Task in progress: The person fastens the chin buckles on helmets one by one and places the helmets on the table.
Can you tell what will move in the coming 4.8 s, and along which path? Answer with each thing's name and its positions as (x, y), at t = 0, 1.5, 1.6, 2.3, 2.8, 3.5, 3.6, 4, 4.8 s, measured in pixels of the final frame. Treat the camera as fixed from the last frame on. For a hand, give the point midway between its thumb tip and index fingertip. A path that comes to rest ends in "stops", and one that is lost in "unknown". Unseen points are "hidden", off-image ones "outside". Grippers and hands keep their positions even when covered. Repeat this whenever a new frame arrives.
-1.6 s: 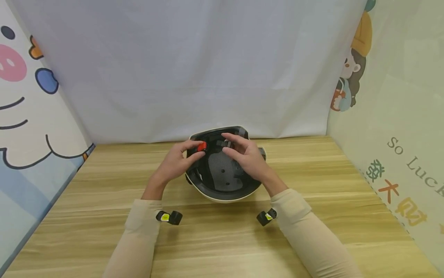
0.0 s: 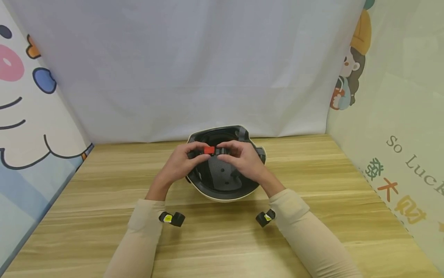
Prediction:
right hand: (216, 151) (214, 155) (214, 155) (214, 154) (215, 153) (215, 156) (215, 156) (216, 154) (232, 143)

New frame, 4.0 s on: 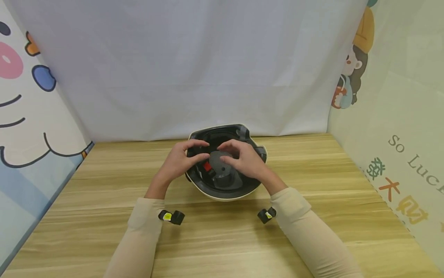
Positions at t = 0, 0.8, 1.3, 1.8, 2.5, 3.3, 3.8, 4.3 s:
cream helmet with black lining: (225, 164) (224, 163) (225, 163) (228, 161) (227, 160) (222, 158) (217, 158) (216, 157)
left hand: (206, 150) (206, 151) (199, 139) (197, 140) (197, 148) (196, 141) (195, 138) (192, 140)
right hand: (216, 153) (233, 142) (240, 143) (241, 143) (241, 146) (234, 155) (234, 165) (233, 164)

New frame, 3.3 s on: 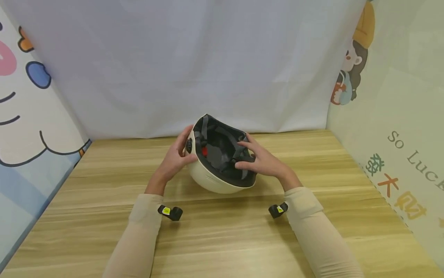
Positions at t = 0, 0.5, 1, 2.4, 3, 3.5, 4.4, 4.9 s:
right hand: (233, 152) (233, 162) (232, 162) (205, 141) (202, 142) (207, 140) (212, 138) (220, 134)

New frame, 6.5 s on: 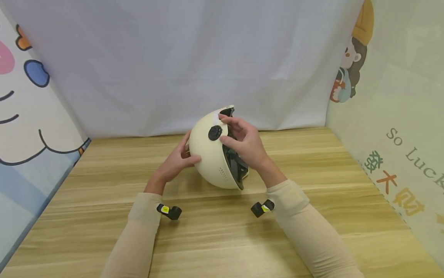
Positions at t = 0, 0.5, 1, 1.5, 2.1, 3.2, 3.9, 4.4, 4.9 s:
left hand: (196, 141) (196, 139) (194, 137) (194, 137) (194, 137) (201, 143) (203, 148) (198, 142) (196, 141)
right hand: (219, 131) (226, 126) (232, 122) (230, 121) (220, 124) (229, 126) stops

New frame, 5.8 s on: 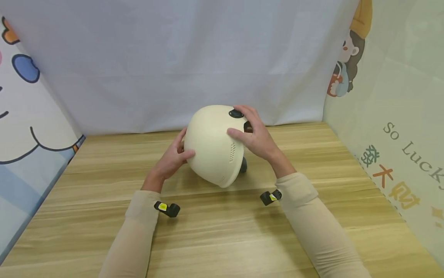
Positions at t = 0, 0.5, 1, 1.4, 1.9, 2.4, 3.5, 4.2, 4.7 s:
left hand: (191, 138) (192, 137) (192, 137) (190, 135) (191, 135) (188, 138) (197, 142) stops
right hand: (228, 120) (228, 120) (229, 119) (231, 120) (221, 120) (216, 134) (220, 127) (224, 125) (227, 125)

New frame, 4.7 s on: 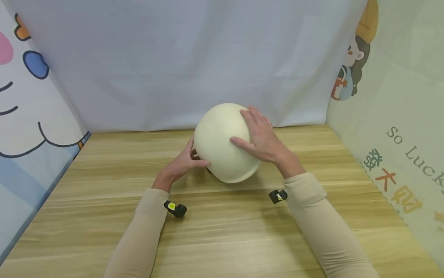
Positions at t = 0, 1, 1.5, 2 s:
cream helmet with black lining: (227, 143) (231, 147) (234, 150) (234, 153)
right hand: (233, 125) (241, 129) (245, 133) (248, 138)

